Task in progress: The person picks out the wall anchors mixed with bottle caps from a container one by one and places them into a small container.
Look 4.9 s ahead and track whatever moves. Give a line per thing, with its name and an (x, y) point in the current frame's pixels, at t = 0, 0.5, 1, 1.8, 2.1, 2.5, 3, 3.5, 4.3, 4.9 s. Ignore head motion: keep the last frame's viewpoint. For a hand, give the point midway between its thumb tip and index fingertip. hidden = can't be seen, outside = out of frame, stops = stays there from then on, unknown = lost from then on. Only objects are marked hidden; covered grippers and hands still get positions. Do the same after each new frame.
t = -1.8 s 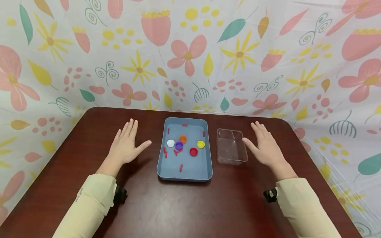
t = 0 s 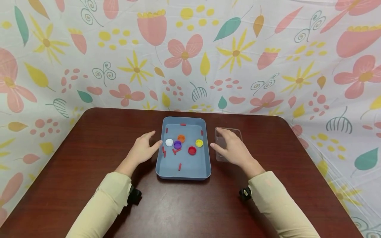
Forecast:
right hand: (220, 137) (211, 142) (204, 147) (193, 156) (190, 160) (185, 164) (185, 167) (186, 168) (186, 168) (187, 164)

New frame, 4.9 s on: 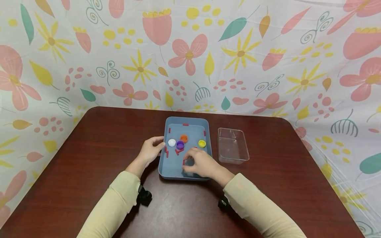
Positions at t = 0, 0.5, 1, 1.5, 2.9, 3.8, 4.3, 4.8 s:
red wall anchor: (184, 163) (190, 156) (198, 151) (207, 145) (223, 150) stops
right hand: (190, 165) (196, 158) (204, 152) (214, 147) (242, 138) (234, 138) (227, 138) (219, 138)

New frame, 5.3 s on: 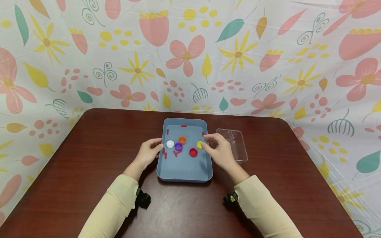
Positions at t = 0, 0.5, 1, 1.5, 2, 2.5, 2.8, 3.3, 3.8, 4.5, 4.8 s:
right hand: (208, 140) (200, 143) (194, 146) (188, 147) (186, 149) (183, 150) (183, 151) (185, 152) (185, 153) (185, 154) (187, 155)

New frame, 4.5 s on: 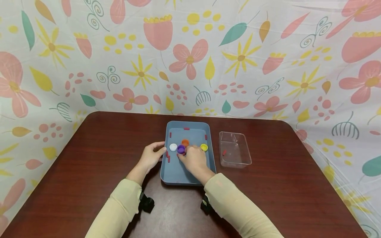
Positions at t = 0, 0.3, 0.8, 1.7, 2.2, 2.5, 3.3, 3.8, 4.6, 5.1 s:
red wall anchor: (182, 155) (184, 156) (184, 156) (191, 149) (198, 146) (202, 144) (218, 141) (229, 140) hidden hidden
right hand: (189, 157) (190, 158) (191, 158) (197, 151) (204, 147) (208, 146) (224, 142) (235, 141) (234, 139) (224, 137)

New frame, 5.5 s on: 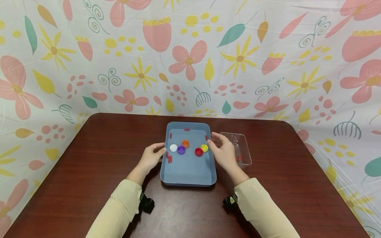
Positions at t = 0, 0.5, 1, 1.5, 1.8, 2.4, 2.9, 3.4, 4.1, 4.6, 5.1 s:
right hand: (216, 137) (204, 141) (193, 146) (185, 153) (181, 156) (177, 159) (175, 158) (175, 159) (176, 161) (177, 164) (176, 166)

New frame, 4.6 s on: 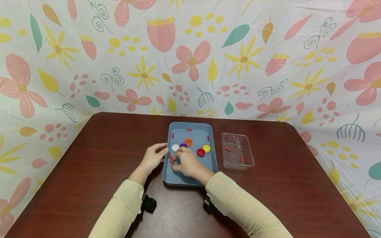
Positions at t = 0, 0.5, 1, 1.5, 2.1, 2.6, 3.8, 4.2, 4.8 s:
red wall anchor: (173, 162) (173, 163) (172, 163) (174, 161) (175, 158) (178, 156) (201, 150) (212, 146) (233, 141)
right hand: (179, 164) (178, 166) (178, 166) (179, 164) (181, 160) (183, 158) (206, 152) (217, 147) (239, 143)

